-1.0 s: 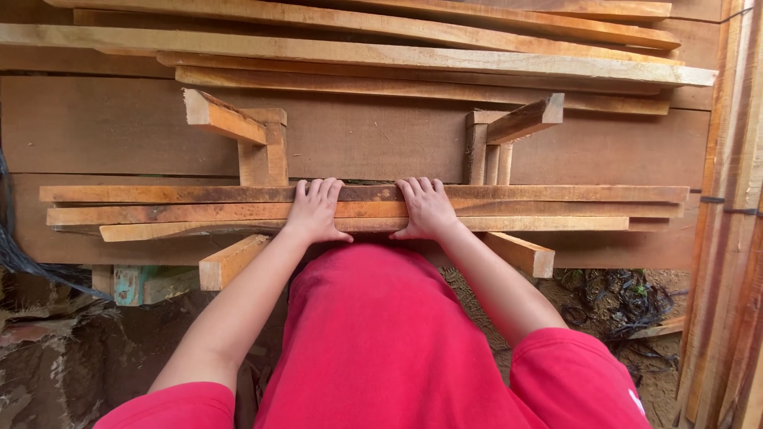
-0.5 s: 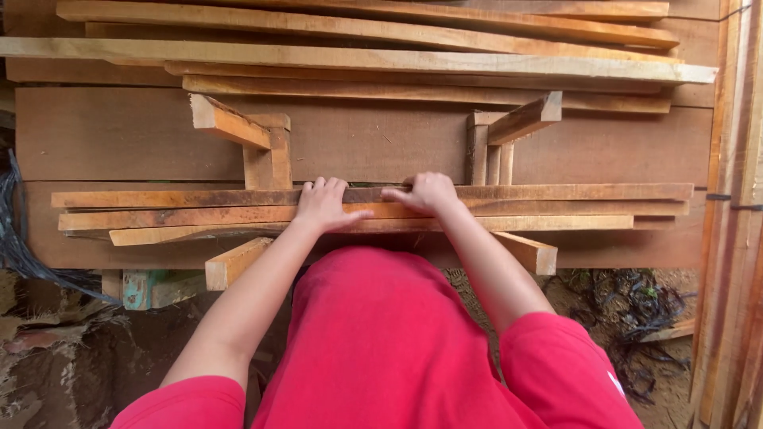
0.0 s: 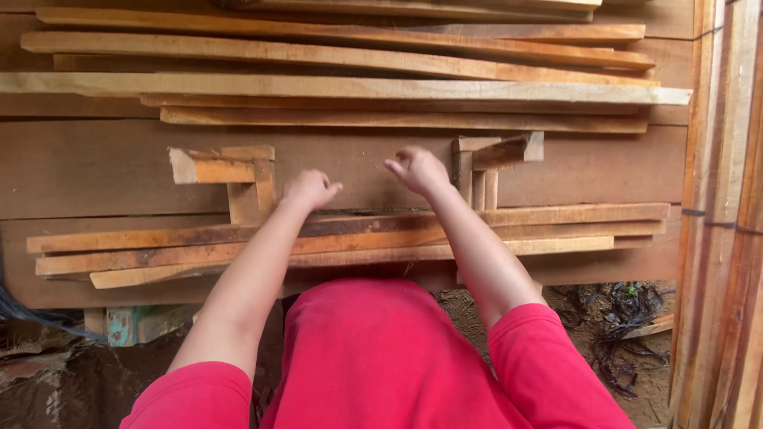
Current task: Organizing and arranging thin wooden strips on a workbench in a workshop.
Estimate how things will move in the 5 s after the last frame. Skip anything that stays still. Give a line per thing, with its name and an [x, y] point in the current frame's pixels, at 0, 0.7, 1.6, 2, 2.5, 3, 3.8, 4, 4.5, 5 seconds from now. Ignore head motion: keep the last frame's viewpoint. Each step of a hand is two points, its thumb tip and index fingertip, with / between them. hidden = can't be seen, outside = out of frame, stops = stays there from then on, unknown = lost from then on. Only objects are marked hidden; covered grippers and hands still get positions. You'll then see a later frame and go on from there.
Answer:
long pale wooden strip: [355, 88] [362, 90] [380, 199] [373, 183] [365, 189] [367, 214] [364, 222] [364, 242] [363, 265] [363, 264]
left hand: [338, 189]/[328, 195] [296, 103]/[293, 81] [312, 232]/[301, 205] [315, 202]/[310, 186] [320, 200]/[322, 195] [341, 207]/[324, 220] [339, 230]/[315, 221] [336, 255]/[314, 241] [325, 281]/[316, 258] [323, 279]/[319, 257]
right hand: [388, 165]/[398, 157] [418, 101]/[427, 87] [438, 218]/[456, 192] [431, 194]/[436, 184] [416, 195]/[415, 184] [389, 212]/[411, 213] [394, 228]/[415, 211] [392, 251]/[412, 230] [402, 275]/[415, 252] [410, 272]/[410, 252]

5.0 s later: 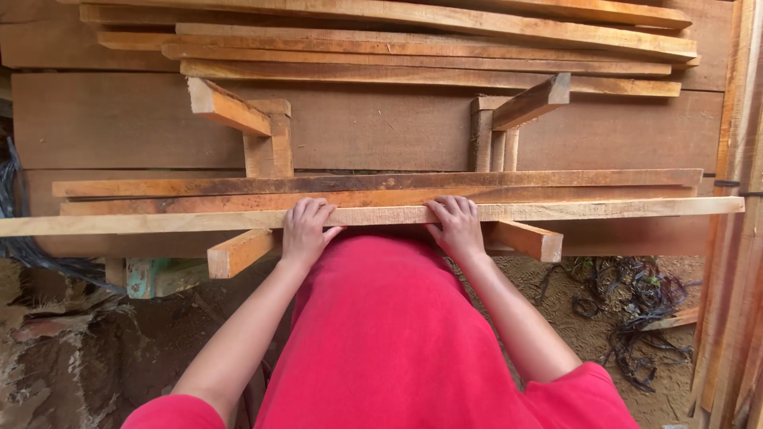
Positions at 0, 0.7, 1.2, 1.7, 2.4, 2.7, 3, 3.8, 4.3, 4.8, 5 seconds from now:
left hand: [338, 230]/[334, 208] [334, 230]/[328, 209] [341, 234]/[338, 216] [342, 236]/[342, 211] [353, 240]/[348, 225] [352, 236]/[349, 220] [351, 238]/[355, 217] [359, 240]/[358, 218] [364, 240]/[362, 222] [365, 237]/[368, 214] [365, 197]/[349, 176]
right hand: [427, 226]/[427, 204] [423, 230]/[427, 207] [412, 234]/[425, 216] [416, 233]/[415, 210] [408, 238]/[414, 221] [408, 236]/[416, 224] [408, 236]/[405, 209] [407, 239]/[407, 216] [395, 240]/[399, 222] [399, 235]/[398, 216] [392, 200]/[405, 173]

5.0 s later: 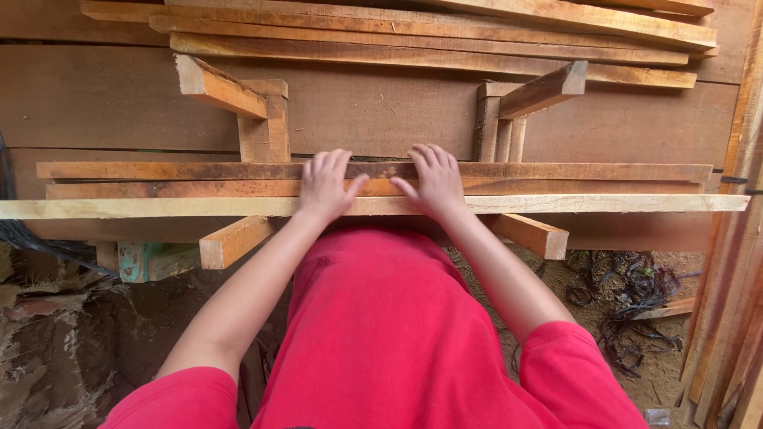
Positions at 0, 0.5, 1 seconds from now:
left hand: [365, 175]/[349, 154] [350, 151]/[342, 156] [349, 66]/[343, 45]
right hand: [393, 179]/[408, 152] [399, 143]/[415, 153] [429, 58]/[443, 30]

